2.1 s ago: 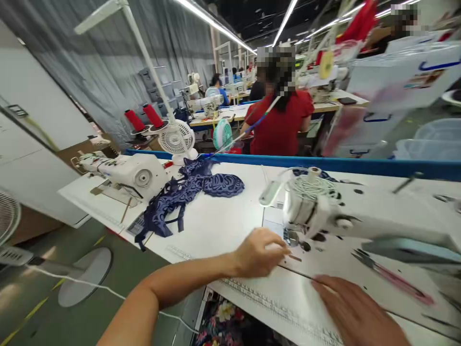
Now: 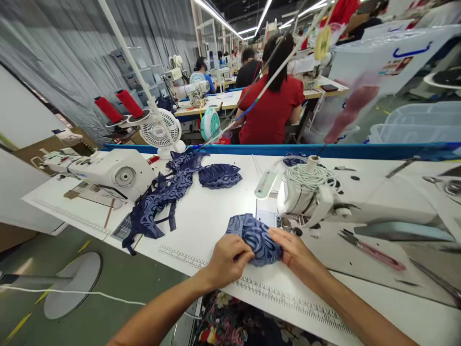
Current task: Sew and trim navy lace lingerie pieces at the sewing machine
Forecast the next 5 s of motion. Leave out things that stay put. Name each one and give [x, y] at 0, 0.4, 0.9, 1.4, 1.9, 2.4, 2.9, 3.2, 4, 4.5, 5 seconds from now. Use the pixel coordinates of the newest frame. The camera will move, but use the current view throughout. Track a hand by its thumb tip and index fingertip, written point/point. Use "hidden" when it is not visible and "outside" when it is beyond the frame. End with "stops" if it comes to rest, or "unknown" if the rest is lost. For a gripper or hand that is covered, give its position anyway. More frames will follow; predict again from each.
navy lace bra cup: [254, 238] [247, 255] [244, 221] [250, 210] [255, 210] [258, 212] [253, 209] stops
left hand: [251, 250]/[250, 254] [260, 243]/[248, 234] [271, 251]/[275, 244] [265, 236]/[275, 234] [268, 231]/[277, 233] [259, 226]/[272, 230] [260, 221]/[268, 220] [279, 233]/[279, 241] [278, 235]/[274, 242] [282, 234]/[275, 242] [276, 234]/[276, 238]
right hand: [271, 229]/[258, 232] [269, 251]/[267, 255] [286, 252]/[278, 252] [291, 242]/[280, 237] [293, 245]/[285, 242] unknown

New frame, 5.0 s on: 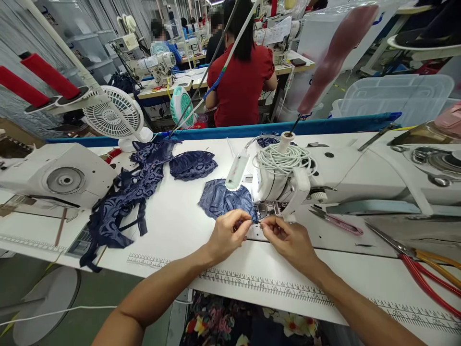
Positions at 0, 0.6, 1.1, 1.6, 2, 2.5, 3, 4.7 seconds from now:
navy lace bra cup: [226, 200] [226, 200] [227, 200] [227, 197] [227, 197] [227, 197] [228, 198] [227, 187]
left hand: [252, 222]/[253, 225] [255, 218]/[253, 224] [247, 216]/[247, 224] [250, 216]/[250, 222] [251, 217]/[250, 222] [248, 221]/[258, 222] [245, 225]/[258, 224] [238, 211]/[253, 208]
right hand: [263, 225]/[262, 229] [260, 224]/[258, 225] [269, 224]/[262, 221] [270, 228]/[259, 226] [273, 225]/[264, 222] [270, 225]/[258, 222] [271, 226]/[256, 221] [276, 222]/[273, 222]

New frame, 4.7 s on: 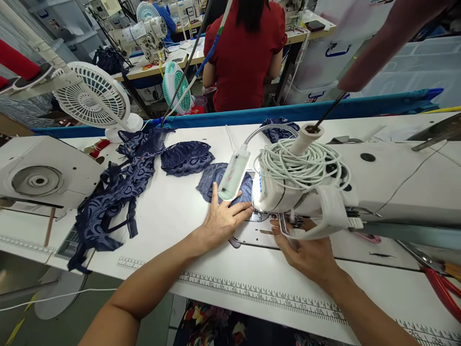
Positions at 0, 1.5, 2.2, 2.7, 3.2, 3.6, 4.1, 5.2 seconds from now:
navy lace bra cup: [224, 185] [222, 186] [211, 202] [194, 241] [202, 249] [205, 252] [191, 187] [197, 300]
navy lace bra cup: [187, 158] [187, 158] [187, 158] [187, 158] [187, 158] [187, 158] [190, 155] [236, 278]
left hand: [236, 213]/[253, 209] [236, 216]/[253, 211] [225, 220]/[229, 222] [217, 256]/[220, 255] [217, 254]/[224, 255] [208, 244]/[209, 249] [192, 161]/[193, 162] [215, 272]/[214, 270]
right hand: [279, 228]/[275, 228] [287, 225]/[278, 222] [272, 229]/[265, 228] [228, 262]/[215, 250] [231, 254]/[233, 260] [232, 248]/[233, 248] [231, 241]/[233, 242] [237, 262]/[240, 264]

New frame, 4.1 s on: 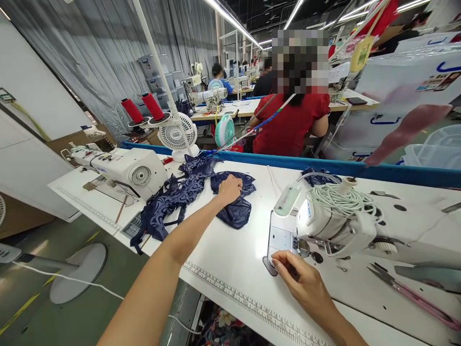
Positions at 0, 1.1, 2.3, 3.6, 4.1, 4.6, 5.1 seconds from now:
navy lace bra cup: [235, 209] [246, 296] [281, 334] [269, 287] [269, 285] [270, 283] [270, 280]
navy lace bra cup: [236, 183] [277, 300] [285, 336] [269, 292] [269, 291] [270, 289] [270, 286]
left hand: [240, 187]/[241, 188] [266, 273]/[264, 274] [294, 287]/[290, 290] [288, 247]/[287, 249] [288, 247]/[285, 247] [287, 244]/[285, 245] [286, 240]/[285, 241]
right hand: [274, 261]/[274, 266] [285, 273]/[284, 283] [300, 293]/[297, 296] unknown

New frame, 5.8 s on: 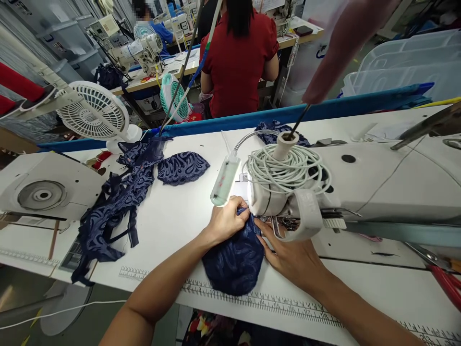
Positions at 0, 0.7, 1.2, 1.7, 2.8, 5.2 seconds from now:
navy lace bra cup: [234, 257] [234, 259] [235, 261] [236, 252] [255, 329] [211, 192]
navy lace bra cup: [236, 259] [236, 262] [238, 263] [238, 254] outside [184, 189]
left hand: [244, 212]/[245, 213] [246, 215]/[246, 217] [246, 214]/[245, 215] [244, 209]/[244, 211] [249, 316]/[247, 278] outside/[180, 274]
right hand: [265, 234]/[257, 221] [281, 225]/[276, 231] [276, 233]/[255, 227] [273, 231]/[257, 223] [261, 300]/[276, 310] unknown

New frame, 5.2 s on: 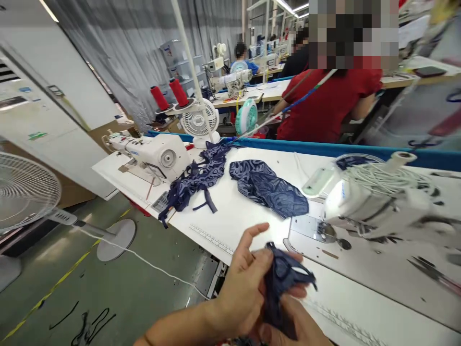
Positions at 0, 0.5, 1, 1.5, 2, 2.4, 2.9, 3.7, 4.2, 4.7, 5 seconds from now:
long navy lace bra band with straps: [282, 284] [355, 254] [320, 263] [326, 268] [323, 268] [328, 279] [327, 278] [332, 272] stops
left hand: [275, 249]/[267, 230] [226, 180]/[237, 186] [287, 254]/[295, 237] [342, 334]/[338, 284] [341, 327]/[336, 281] [338, 328]/[334, 288] [331, 325]/[330, 284] [333, 314]/[332, 277] [332, 311]/[333, 275] [335, 310]/[334, 278] [322, 267]/[318, 266]

